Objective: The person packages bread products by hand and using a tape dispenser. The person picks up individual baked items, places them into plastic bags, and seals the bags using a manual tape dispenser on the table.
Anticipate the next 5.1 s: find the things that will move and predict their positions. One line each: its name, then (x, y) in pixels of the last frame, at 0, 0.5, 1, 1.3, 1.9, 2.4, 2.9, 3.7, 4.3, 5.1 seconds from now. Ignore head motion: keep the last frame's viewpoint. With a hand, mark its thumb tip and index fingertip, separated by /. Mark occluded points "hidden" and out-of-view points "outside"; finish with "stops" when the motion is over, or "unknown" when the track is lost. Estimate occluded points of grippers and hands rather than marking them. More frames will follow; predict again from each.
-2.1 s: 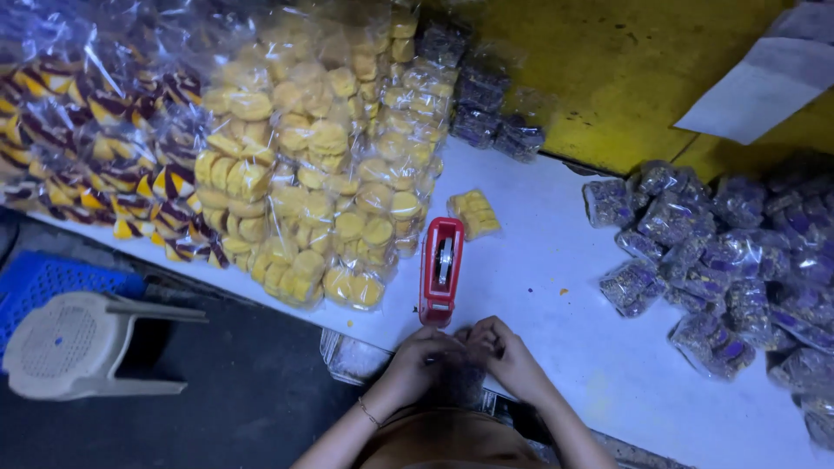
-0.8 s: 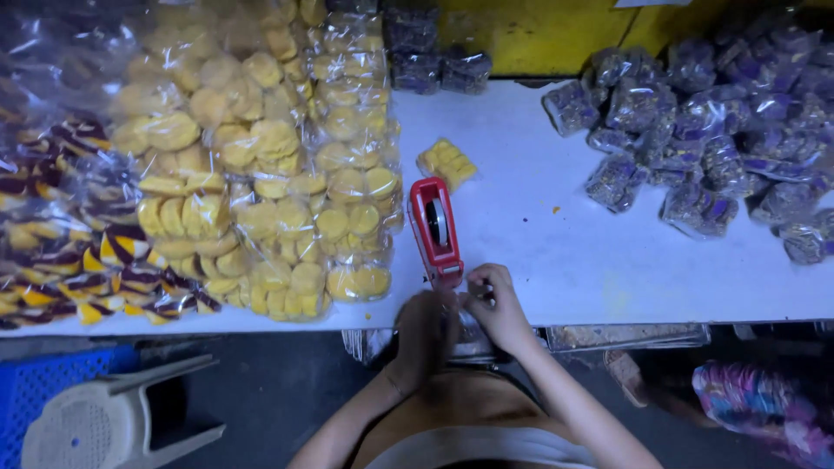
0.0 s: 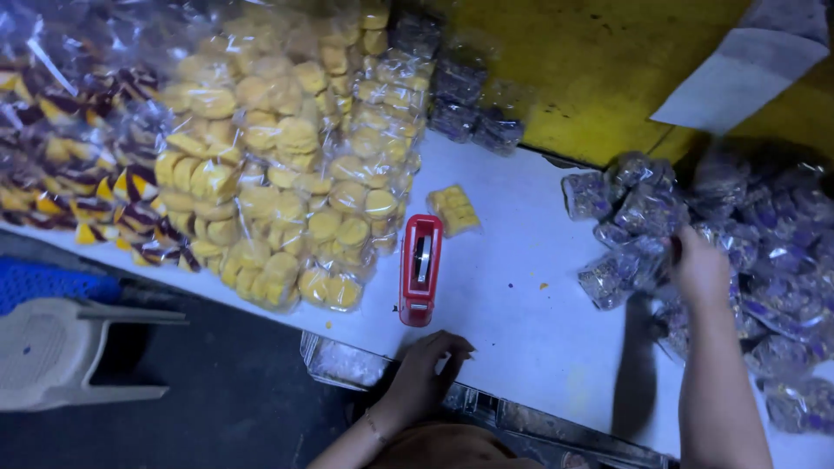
bag of purple bread: (678, 258) (482, 347) (404, 377) (365, 384) (370, 381) (427, 354) (526, 316) hidden hidden hidden
bag of purple bread: (499, 132) (499, 132) (499, 132) (499, 132) (499, 132) (499, 132) (499, 132) (457, 251) (403, 373) (442, 391)
left hand: (464, 354)/(471, 353) (459, 305)/(462, 310) (392, 366)/(402, 358) (358, 362)/(369, 351) (375, 347)/(360, 347) (413, 326)/(413, 316) (451, 337)/(445, 318) (422, 309)/(394, 243) (411, 338)/(413, 345) (429, 382)/(433, 379)
right hand: (664, 241)/(676, 240) (474, 336)/(477, 319) (415, 336)/(408, 327) (375, 371)/(378, 352) (405, 309)/(419, 303) (432, 344)/(433, 345) (530, 333)/(536, 310) (481, 208)/(485, 219) (422, 361)/(420, 372) (452, 375)/(436, 372)

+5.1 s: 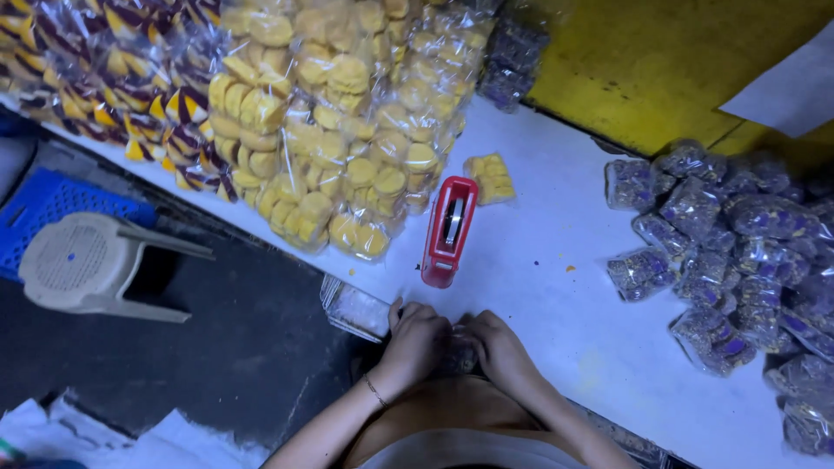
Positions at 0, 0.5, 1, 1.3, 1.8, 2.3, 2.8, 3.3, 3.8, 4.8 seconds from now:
bag of purple bread: (455, 352) (428, 327) (427, 304) (430, 297) hidden hidden hidden hidden hidden hidden
bag of purple bread: outside outside outside outside outside (487, 62) (446, 303) (404, 315) (417, 340) (496, 331)
left hand: (443, 339)/(448, 338) (418, 300)/(407, 299) (420, 283)/(415, 279) (424, 267)/(412, 271) unknown
right hand: (469, 336)/(453, 330) (434, 263)/(443, 268) (434, 273)/(444, 259) (430, 279)/(437, 270) (522, 44)/(543, 37) (528, 50)/(518, 56) (449, 305)/(454, 275) (425, 281)/(432, 274) (433, 325)/(428, 334) (502, 302)/(508, 295)

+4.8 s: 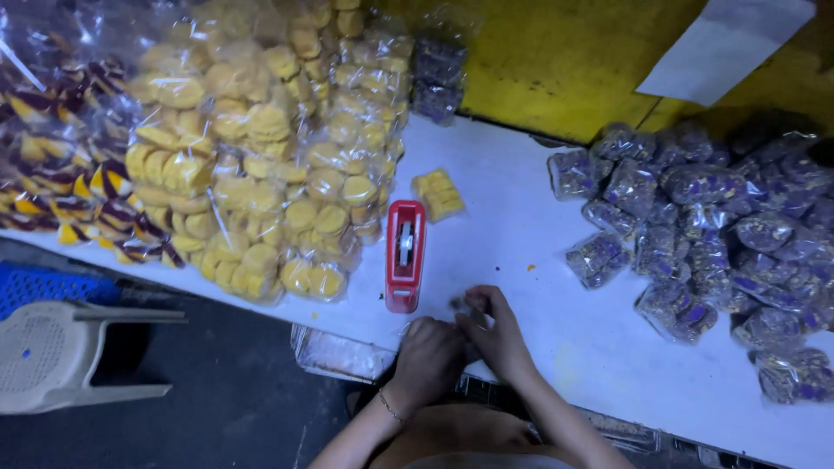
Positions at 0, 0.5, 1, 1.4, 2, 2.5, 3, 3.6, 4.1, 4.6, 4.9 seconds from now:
bag of purple bread: (439, 63) (439, 63) (416, 70) (393, 315) (415, 343) (431, 372) (413, 369) (396, 351) hidden hidden hidden
bag of purple bread: (435, 102) (435, 102) (435, 102) (435, 102) (435, 102) (435, 102) (435, 102) (435, 102) (435, 102) (437, 128) (473, 315)
left hand: (454, 335)/(449, 346) (377, 325)/(375, 315) (321, 296)/(330, 285) (353, 282)/(365, 275) (413, 336)/(412, 328) (405, 369)/(419, 358) (388, 352)/(378, 356) (367, 308)/(358, 312) (338, 318)/(341, 306) (437, 329)/(409, 288) (443, 295)/(447, 291)
right hand: (461, 312)/(465, 304) (508, 116)/(518, 103) (434, 56)/(442, 73) (435, 285)/(410, 288) (428, 319)/(419, 317) (440, 357)/(423, 350) (407, 295)/(411, 282) (393, 315)/(399, 309) (531, 136)/(553, 121) (463, 92)/(467, 101) (497, 258)/(498, 272)

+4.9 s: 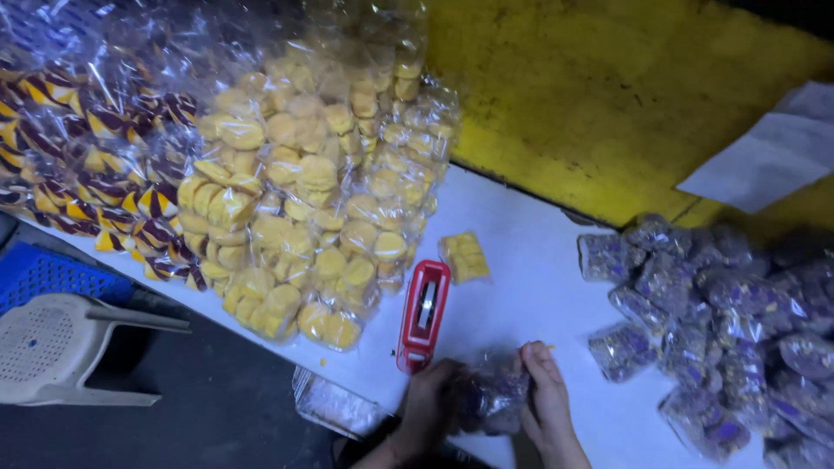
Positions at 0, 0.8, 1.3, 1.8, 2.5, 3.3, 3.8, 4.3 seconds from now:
bag of purple bread: (489, 397) (379, 420) (369, 437) (398, 429) (460, 428) hidden hidden hidden
bag of yellow bread: (344, 271) (344, 271) (344, 271) (344, 271) (344, 271) (339, 436) (358, 467) outside
left hand: (463, 374)/(467, 370) (363, 411)/(377, 402) (367, 426)/(368, 417) (392, 405)/(380, 406) (443, 409)/(436, 406) (326, 403)/(326, 389) (352, 455)/(354, 449) outside
right hand: (523, 345)/(521, 360) (398, 391)/(392, 378) (385, 425)/(374, 408) (406, 364)/(419, 367) (446, 441)/(466, 394) (339, 426)/(336, 388) (372, 433)/(373, 428) outside

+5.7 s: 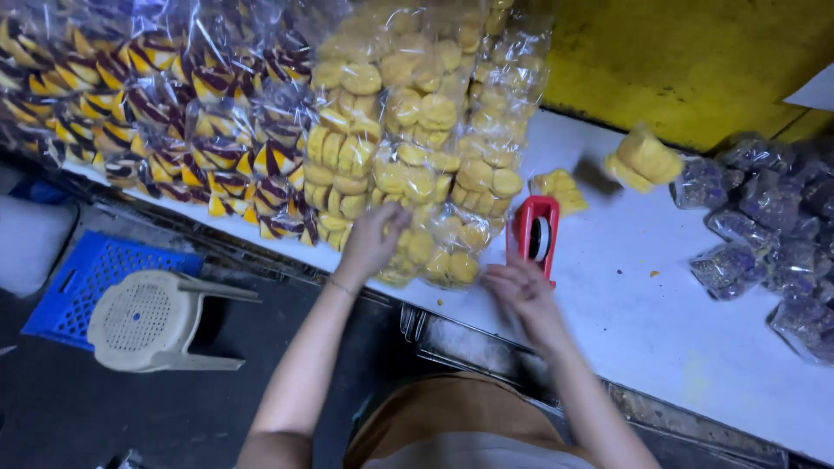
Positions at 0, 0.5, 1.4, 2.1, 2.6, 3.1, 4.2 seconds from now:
bag of yellow bread: (644, 160) (666, 144) stops
bag of yellow bread: (401, 250) (479, 346) (537, 413) (497, 330) (572, 278) (612, 145) (612, 145)
bag of yellow bread: (451, 264) (451, 264) (451, 264) (451, 264) (452, 255) (500, 326) (543, 419)
left hand: (408, 217)/(405, 224) (494, 309)/(492, 308) (549, 400)/(540, 399) (497, 308)/(487, 301) (451, 256)/(456, 214) (499, 290)/(502, 276) (566, 416)/(567, 408)
right hand: (500, 291)/(514, 248) (497, 323)/(499, 320) (558, 394)/(557, 405) (532, 315)/(535, 318) (598, 280)/(588, 257) (513, 306)/(513, 295) (565, 410)/(563, 390)

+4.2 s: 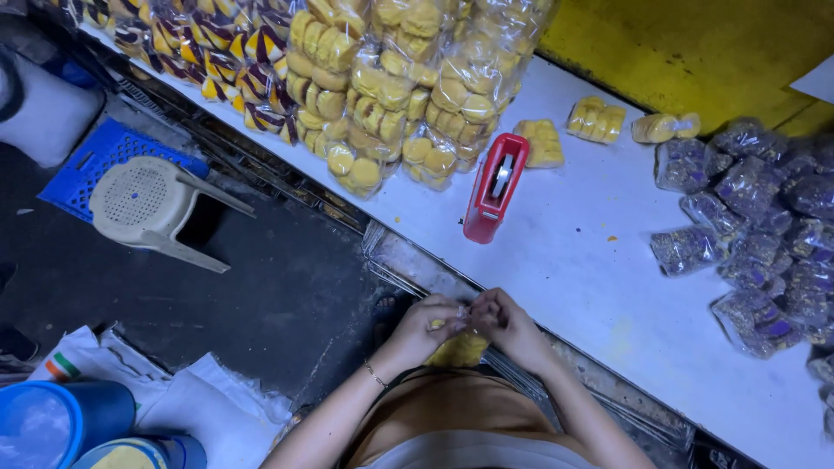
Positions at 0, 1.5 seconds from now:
bag of yellow bread: (457, 343) (424, 263)
left hand: (466, 328)/(469, 322) (406, 192)/(399, 191)
right hand: (469, 325)/(473, 309) (417, 235)/(435, 212)

